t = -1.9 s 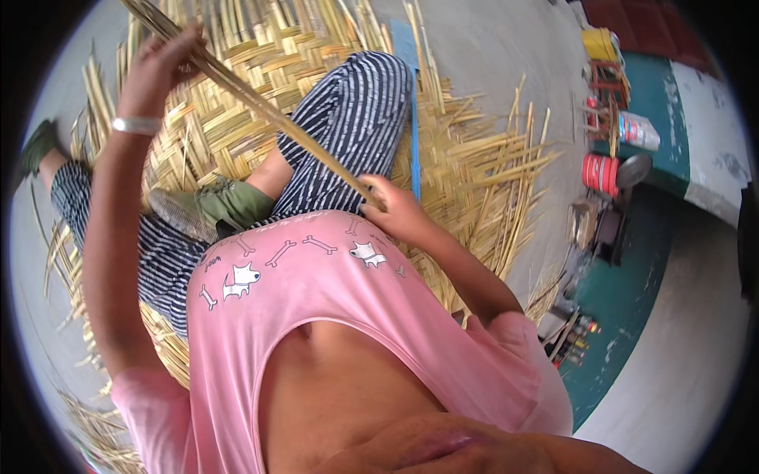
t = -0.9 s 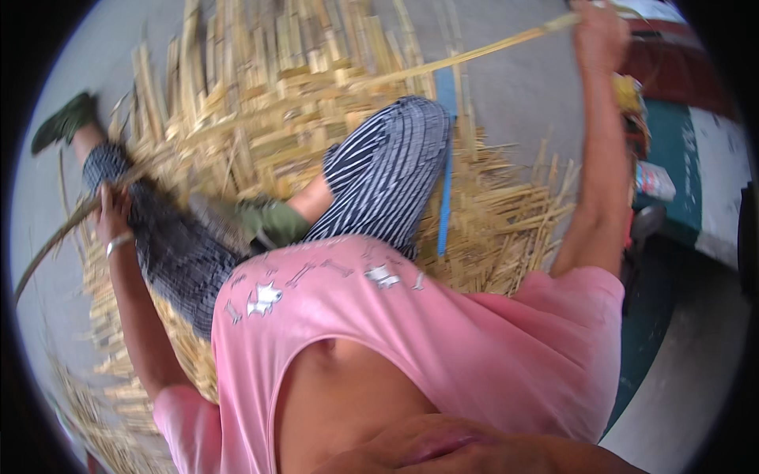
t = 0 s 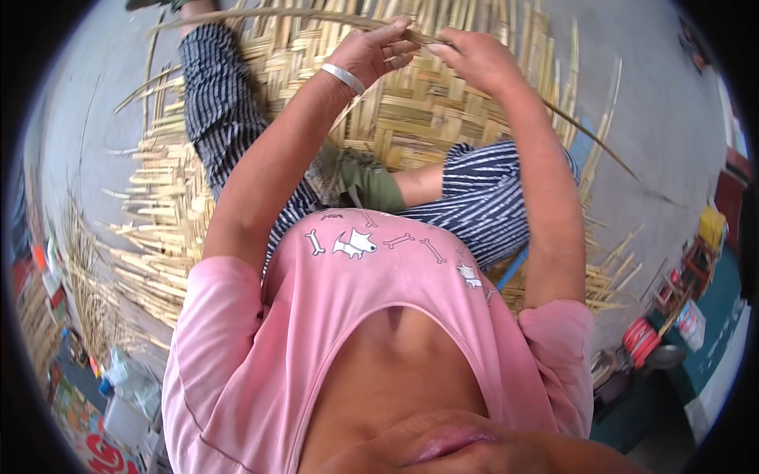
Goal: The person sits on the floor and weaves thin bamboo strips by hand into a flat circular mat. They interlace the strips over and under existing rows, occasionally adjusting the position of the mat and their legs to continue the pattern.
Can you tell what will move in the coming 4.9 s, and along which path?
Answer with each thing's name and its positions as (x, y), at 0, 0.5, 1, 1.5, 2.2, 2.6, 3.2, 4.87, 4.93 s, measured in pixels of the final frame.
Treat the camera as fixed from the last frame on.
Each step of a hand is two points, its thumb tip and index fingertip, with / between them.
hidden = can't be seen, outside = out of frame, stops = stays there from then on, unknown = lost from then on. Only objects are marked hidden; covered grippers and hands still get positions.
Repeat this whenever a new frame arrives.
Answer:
long thin bamboo strip: (427, 40) (433, 23) (461, 32) (449, 6) (465, 4) (443, 15) (436, 18) (423, 26) (424, 26)
left hand: (393, 23)/(401, 23) outside outside outside outside outside outside (358, 29)/(359, 25) (356, 31)/(357, 28)
right hand: (429, 47)/(440, 45) (436, 37)/(437, 32) (460, 3)/(450, 8) (445, 9)/(434, 18) (460, 5)/(446, 7) (432, 15)/(430, 14) (444, 21)/(453, 27) (442, 34)/(454, 39) (442, 34)/(454, 39)

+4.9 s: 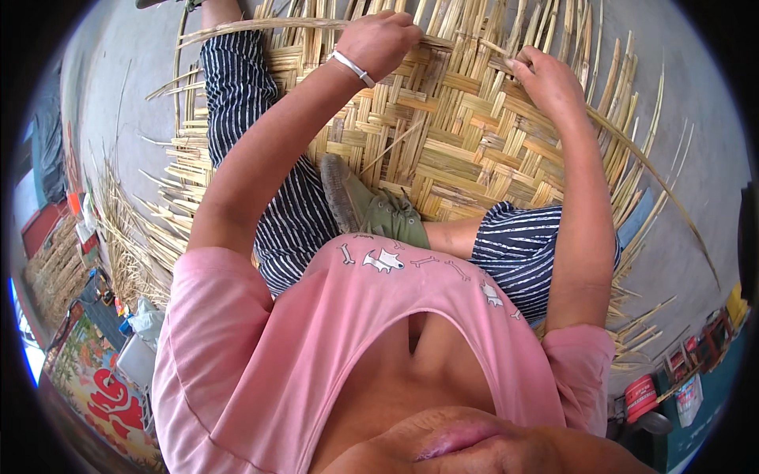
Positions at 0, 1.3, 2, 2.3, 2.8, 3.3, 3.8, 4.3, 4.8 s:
long thin bamboo strip: (489, 47) (489, 52) (505, 65) (494, 58) (496, 70) (498, 71) (497, 67) (430, 47) (425, 33)
left hand: (407, 42)/(408, 38) (429, 33)/(398, 34) (430, 37)/(402, 36) (417, 35)/(387, 35) (417, 48)/(393, 45) (417, 48)/(389, 45) (419, 48)/(393, 44) (365, 39)/(342, 35) (375, 21)/(365, 19)
right hand: (509, 61)/(523, 67) (523, 65)/(547, 75) (564, 85)/(577, 94) (527, 72)/(541, 79) (524, 78)/(537, 83) (523, 76)/(540, 83) (527, 74)/(543, 82) (432, 57)/(438, 37) (424, 40)/(440, 35)

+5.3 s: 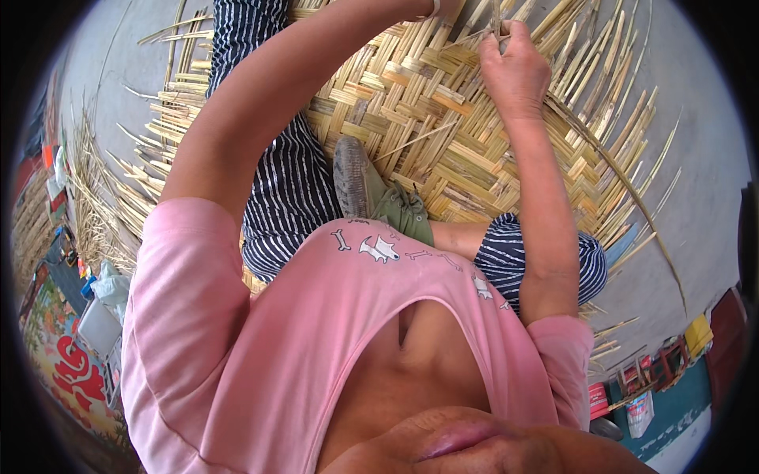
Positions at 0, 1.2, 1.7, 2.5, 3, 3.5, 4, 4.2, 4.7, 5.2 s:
long thin bamboo strip: (498, 41) (509, 43) (489, 35) (488, 30) (486, 28) (491, 29) (489, 30) (488, 29) (485, 31) (480, 34)
left hand: outside (472, 9)/(455, 6) (472, 8)/outside outside outside outside outside outside outside outside
right hand: (486, 35)/(501, 29) (491, 37)/(506, 29) (481, 41)/(486, 23) (479, 39)/(486, 21) (479, 39)/(486, 20) (480, 39)/(487, 21) (479, 40)/(487, 22) (477, 40)/(486, 22) (477, 42)/(483, 24) (475, 48)/(477, 28)

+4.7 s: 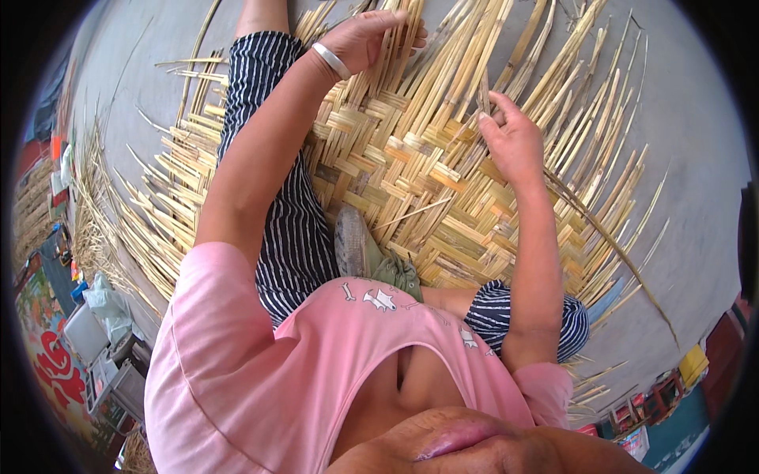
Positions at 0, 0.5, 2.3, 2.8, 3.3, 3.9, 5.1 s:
long thin bamboo strip: (486, 104) (481, 107) (453, 119) (460, 121) (457, 125) (432, 89) (496, 159)
left hand: (403, 16)/(419, 27) outside (392, 136)/(385, 102) (414, 93)/(417, 60) (403, 116)/(411, 82) (404, 80)/(391, 73) (415, 103)/(415, 74)
right hand: (478, 117)/(485, 96) (476, 123)/(479, 100) (474, 122)/(468, 100) (476, 135)/(469, 111) (476, 138)/(466, 113) (428, 95)/(440, 84) (496, 164)/(525, 139)

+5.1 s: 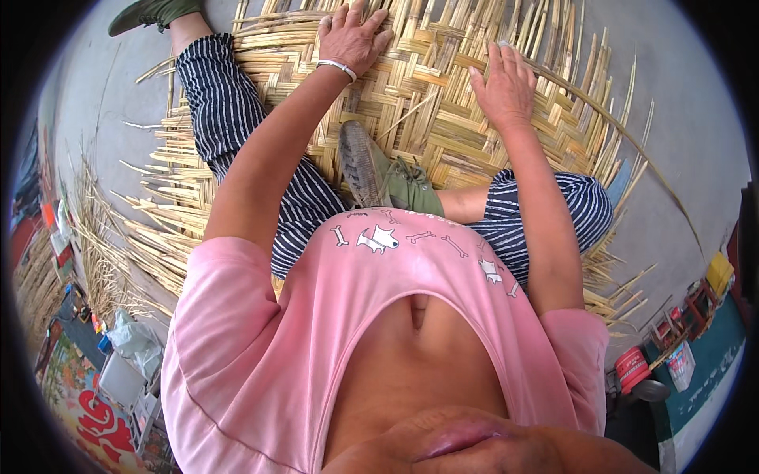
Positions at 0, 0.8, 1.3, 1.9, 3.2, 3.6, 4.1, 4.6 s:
long thin bamboo strip: (472, 64) (524, 62) (572, 86) (598, 104) (619, 117) (616, 109) (599, 116) (597, 120)
left hand: (387, 33)/(380, 11) (381, 40)/(378, 16) (534, 68)/(539, 53) (593, 103)/(576, 90) (609, 111)/(598, 105) (596, 90)/(588, 89) (588, 102)/(588, 99) (591, 110)/(587, 104)
right hand: (474, 68)/(493, 42) (525, 86)/(539, 69) (612, 114)/(603, 111) (621, 121)/(607, 110) (639, 126)/(631, 115) (643, 127)/(633, 115) (626, 130)/(619, 121) (621, 134)/(618, 130)

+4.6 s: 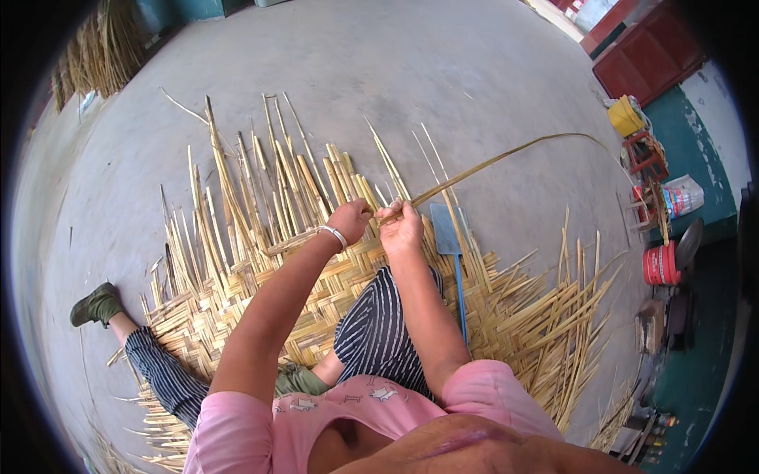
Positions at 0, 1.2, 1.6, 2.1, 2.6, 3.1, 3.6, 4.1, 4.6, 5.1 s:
long thin bamboo strip: (382, 214) (414, 206) (398, 205) (391, 208) (384, 210) (387, 212) hidden hidden hidden hidden
left hand: (370, 215)/(369, 213) (389, 220)/(395, 212) (382, 218)/(383, 215) (375, 210)/(374, 210) (371, 213)/(370, 210) (375, 212)/(369, 211) (376, 216)/(374, 219) (372, 208)/(370, 207) stops
right hand: (409, 199)/(400, 202) (423, 198)/(425, 204) (410, 185)/(414, 191) (406, 183)/(409, 191) (412, 194)/(408, 201) (416, 187)/(405, 191) (409, 192)/(412, 203) (408, 188)/(405, 194) stops

